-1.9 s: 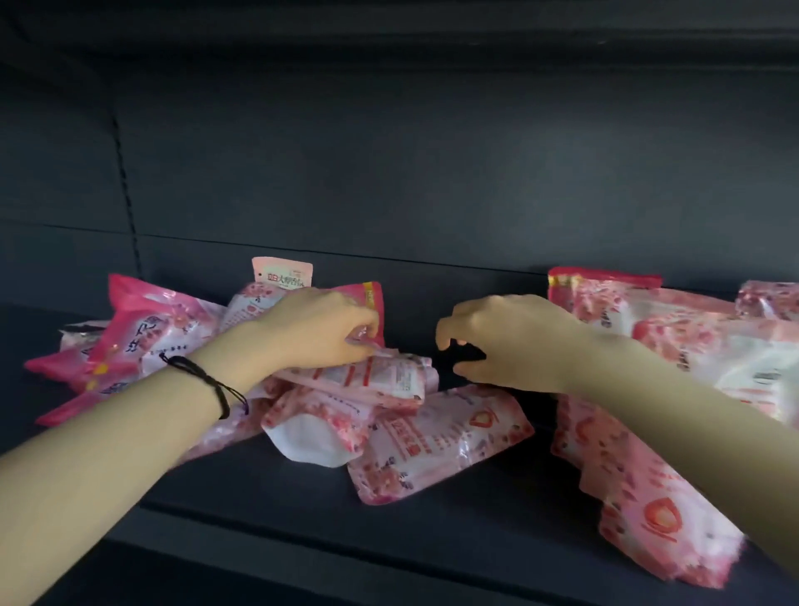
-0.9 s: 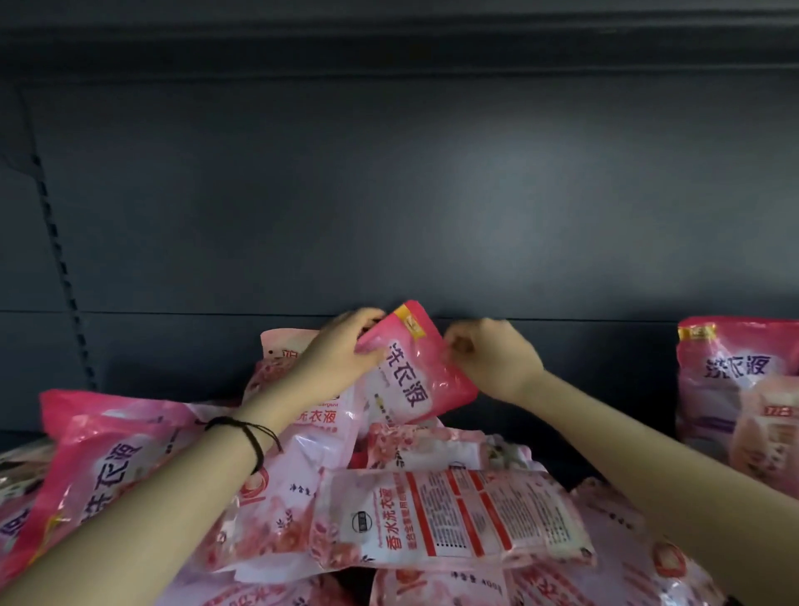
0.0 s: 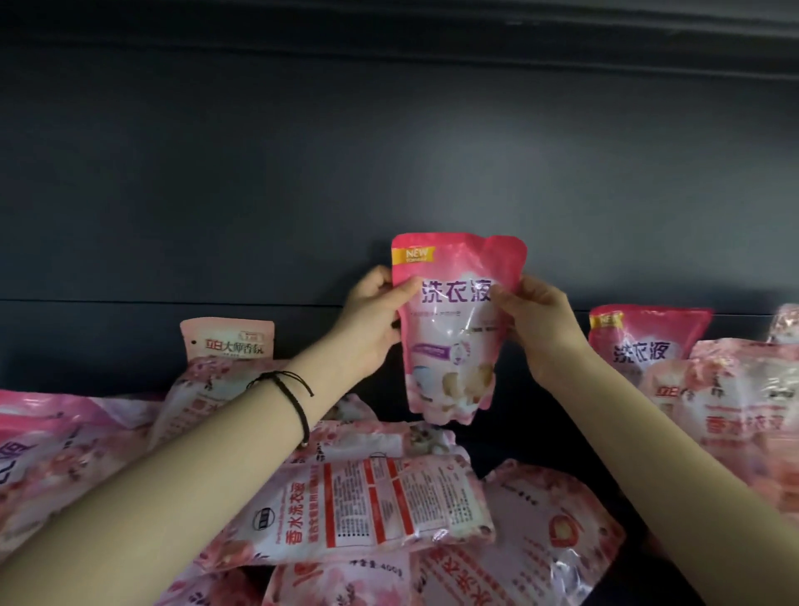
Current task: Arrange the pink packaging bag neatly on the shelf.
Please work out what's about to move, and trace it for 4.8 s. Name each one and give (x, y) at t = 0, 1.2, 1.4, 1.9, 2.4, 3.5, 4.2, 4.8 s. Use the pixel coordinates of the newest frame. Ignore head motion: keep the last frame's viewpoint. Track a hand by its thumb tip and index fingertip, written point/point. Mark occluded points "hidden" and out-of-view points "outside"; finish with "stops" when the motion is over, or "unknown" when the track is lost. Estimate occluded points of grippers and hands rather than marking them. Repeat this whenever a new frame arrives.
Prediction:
hot pink detergent pouch: (454, 325) (486, 375) (491, 376) (493, 316) stops
pale pink floral detergent pouch: (531, 537) (531, 537) (531, 537) (531, 537) (531, 537) (582, 475) (530, 455) (554, 457)
left hand: (420, 282)/(415, 283) (457, 327)/(462, 311) (457, 336)/(449, 329) (416, 480)/(422, 453) (466, 586)/(473, 553) (495, 397)/(492, 398) (500, 406)/(487, 372) (478, 391)/(459, 366)
right hand: (491, 291)/(485, 288) (513, 349)/(507, 343) (530, 347)/(534, 321) (478, 446)/(458, 432) outside (629, 476)/(611, 447) (537, 414)/(530, 391) (560, 385)/(578, 341)

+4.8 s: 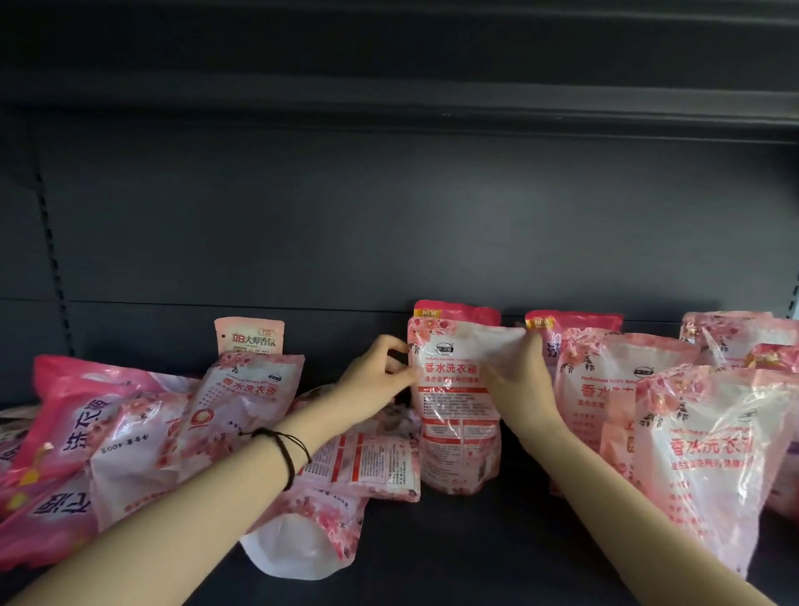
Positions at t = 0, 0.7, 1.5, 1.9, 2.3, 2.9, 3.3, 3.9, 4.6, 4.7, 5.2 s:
pale pink floral detergent pouch: (458, 402) (408, 353) stops
pale pink floral detergent pouch: (356, 462) (230, 463) (272, 399) (348, 402) (438, 430) (458, 412) stops
pale pink floral detergent pouch: (308, 527) (308, 527) (308, 527) (308, 527) (308, 527) (308, 527) (308, 527) (308, 527) (305, 402) (307, 401) (287, 373)
left hand: (422, 366)/(412, 350) (228, 466)/(240, 426) (267, 388)/(251, 343) (341, 365)/(336, 359) (416, 388)/(405, 385) (381, 395)/(381, 378) (302, 403)/(311, 388) (296, 411)/(312, 389) (296, 345)/(310, 352) (294, 345)/(308, 356) (265, 309)/(283, 310)
right hand: (486, 365)/(503, 333) (317, 446)/(298, 424) (327, 334)/(327, 346) (404, 335)/(403, 332) (486, 364)/(474, 359) (459, 333)/(447, 316) (327, 391)/(321, 387) (345, 396)/(346, 385) (329, 314)/(321, 313) (321, 317)/(318, 312) (321, 337)/(309, 334)

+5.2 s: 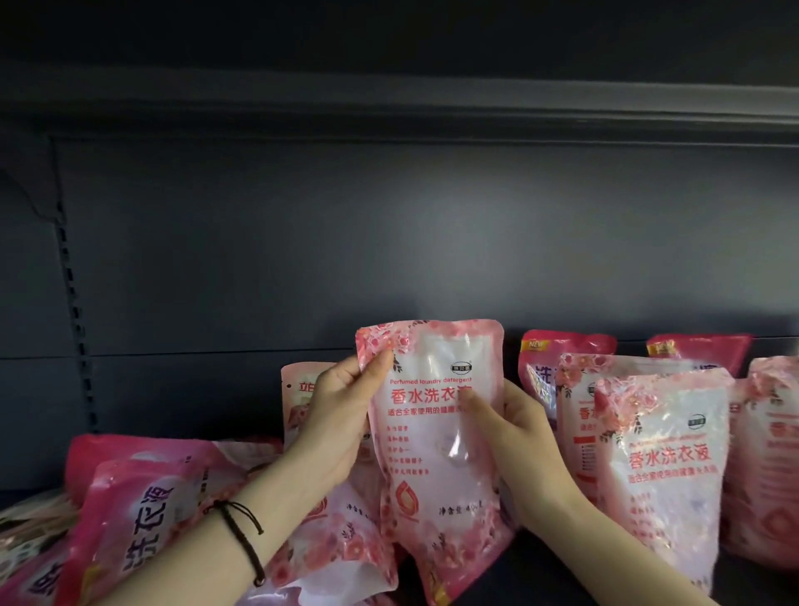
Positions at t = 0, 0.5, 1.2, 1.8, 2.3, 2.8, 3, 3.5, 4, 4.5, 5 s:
pale pink floral detergent pouch: (437, 437) (524, 411) outside (741, 507) stops
hot pink detergent pouch: (459, 568) (459, 568) (459, 568) (459, 568) (459, 568) (459, 568) (461, 516) (467, 527) (458, 483) (464, 457) (471, 464)
left hand: (393, 355)/(410, 355) (454, 297)/(464, 300) (734, 437)/(727, 430) (545, 440)/(557, 420) (421, 474)/(421, 442) (443, 470)/(437, 457) (445, 484)/(422, 473) (433, 484)/(432, 477) (470, 426)/(472, 423) (446, 389)/(432, 370) (442, 376)/(444, 379)
right hand: (461, 386)/(447, 383) (543, 354)/(522, 344) outside/(781, 476) outside (476, 445)/(458, 427) (459, 467)/(452, 450) (472, 470)/(469, 458) (456, 481)/(454, 470) (447, 443)/(460, 452) (471, 425)/(476, 447) (468, 386)/(507, 306)

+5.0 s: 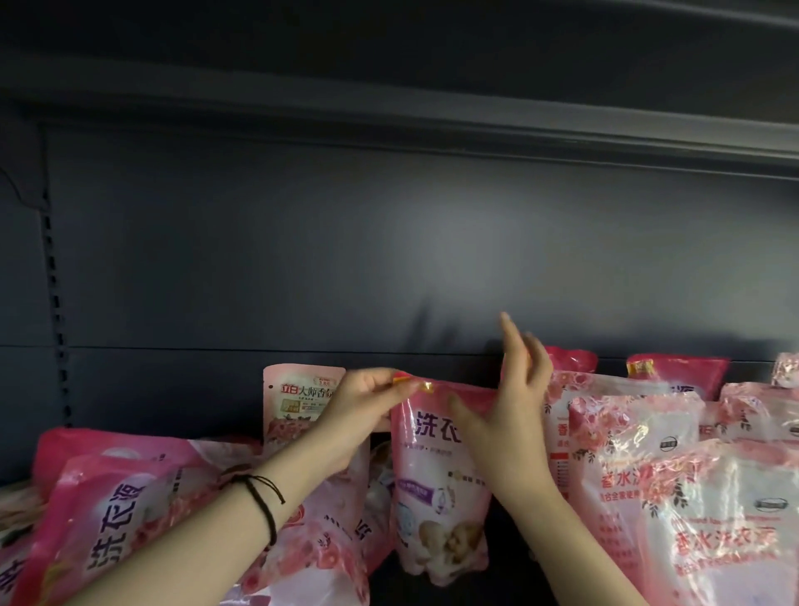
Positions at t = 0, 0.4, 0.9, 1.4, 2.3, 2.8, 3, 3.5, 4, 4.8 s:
hot pink detergent pouch: (443, 477) (444, 467) (482, 426) (478, 445) (438, 435) (442, 428) (443, 432) (416, 376) stops
pale pink floral detergent pouch: (312, 537) (312, 537) (312, 537) (312, 537) (312, 537) (312, 537) (312, 537) (312, 537) (318, 546) (324, 516)
hot pink detergent pouch: (378, 506) (378, 506) (393, 457) (394, 489) (316, 573) stops
left hand: (422, 386)/(425, 389) (400, 369)/(416, 385) (433, 454)/(448, 429) (395, 515)/(427, 469) (405, 449)/(403, 414) (416, 400)/(422, 386) (404, 399)/(396, 391) (279, 497)/(285, 472) (264, 505)/(269, 448) (300, 441)/(311, 423)
right hand: (448, 397)/(490, 321) (458, 374)/(439, 378) (480, 380)/(472, 387) (482, 384)/(473, 386) (440, 359)/(433, 355) (442, 352)/(436, 350) (444, 346)/(426, 343) (372, 466)/(361, 446) (286, 459)/(303, 470) (371, 447)/(364, 446)

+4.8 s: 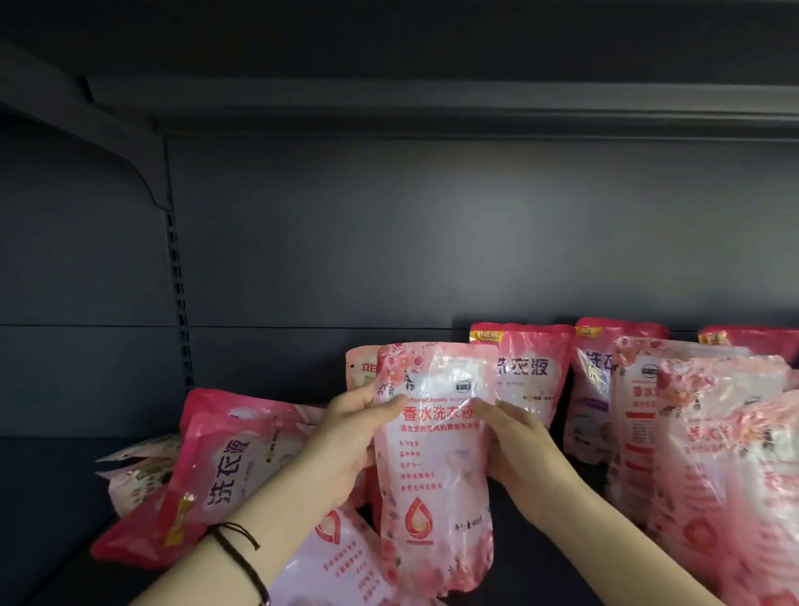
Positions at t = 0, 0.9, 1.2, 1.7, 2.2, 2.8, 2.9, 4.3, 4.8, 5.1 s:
pale pink floral detergent pouch: (433, 462) (536, 434) stops
pale pink floral detergent pouch: (331, 562) (331, 562) (331, 562) outside (289, 573) (304, 472) (313, 446) (420, 439) (568, 477) (579, 488)
left hand: (409, 399)/(414, 386) (445, 412)/(435, 394) (315, 480)/(295, 449) (264, 523)/(252, 505) (295, 458)/(280, 434) (252, 422)/(253, 392) (254, 447)/(248, 396) (388, 355)/(394, 356) (515, 407)/(519, 398) (537, 415)/(538, 401)
right hand: (467, 406)/(457, 407) (496, 382)/(486, 359) (404, 457)/(396, 424) (290, 491)/(272, 477) (274, 424)/(273, 417) (387, 474)/(399, 464) (390, 417)/(402, 413) (474, 357)/(467, 362) (601, 383)/(596, 396) (608, 389)/(615, 353)

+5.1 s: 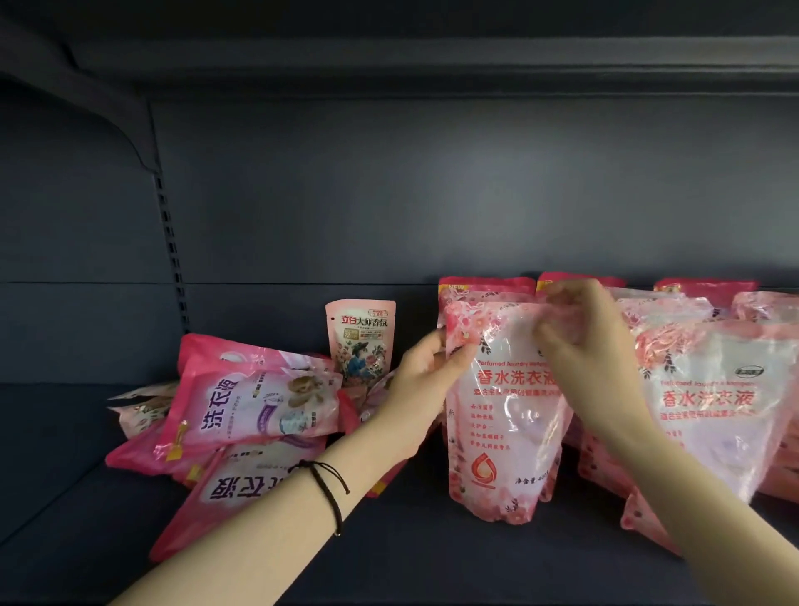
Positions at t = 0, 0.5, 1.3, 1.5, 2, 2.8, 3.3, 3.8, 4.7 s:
pale pink floral detergent pouch: (506, 406) (482, 409) stops
hot pink detergent pouch: (385, 472) (385, 472) (377, 442) (374, 404) (385, 345) (355, 322) (384, 341) (512, 416) (543, 448)
left hand: (474, 346)/(480, 337) (369, 329)/(366, 328) (318, 386)/(329, 368) (330, 388)/(345, 355) (371, 330)/(369, 314) (322, 287)/(337, 278) (334, 267)/(344, 261) (486, 363)/(475, 349) (392, 344)/(380, 332)
right hand: (536, 323)/(543, 292) (454, 289)/(447, 285) (341, 416)/(358, 407) (358, 370)/(363, 375) (360, 282)/(359, 285) (356, 242)/(377, 253) (417, 218)/(410, 229) (561, 313)/(547, 323) (483, 310)/(466, 309)

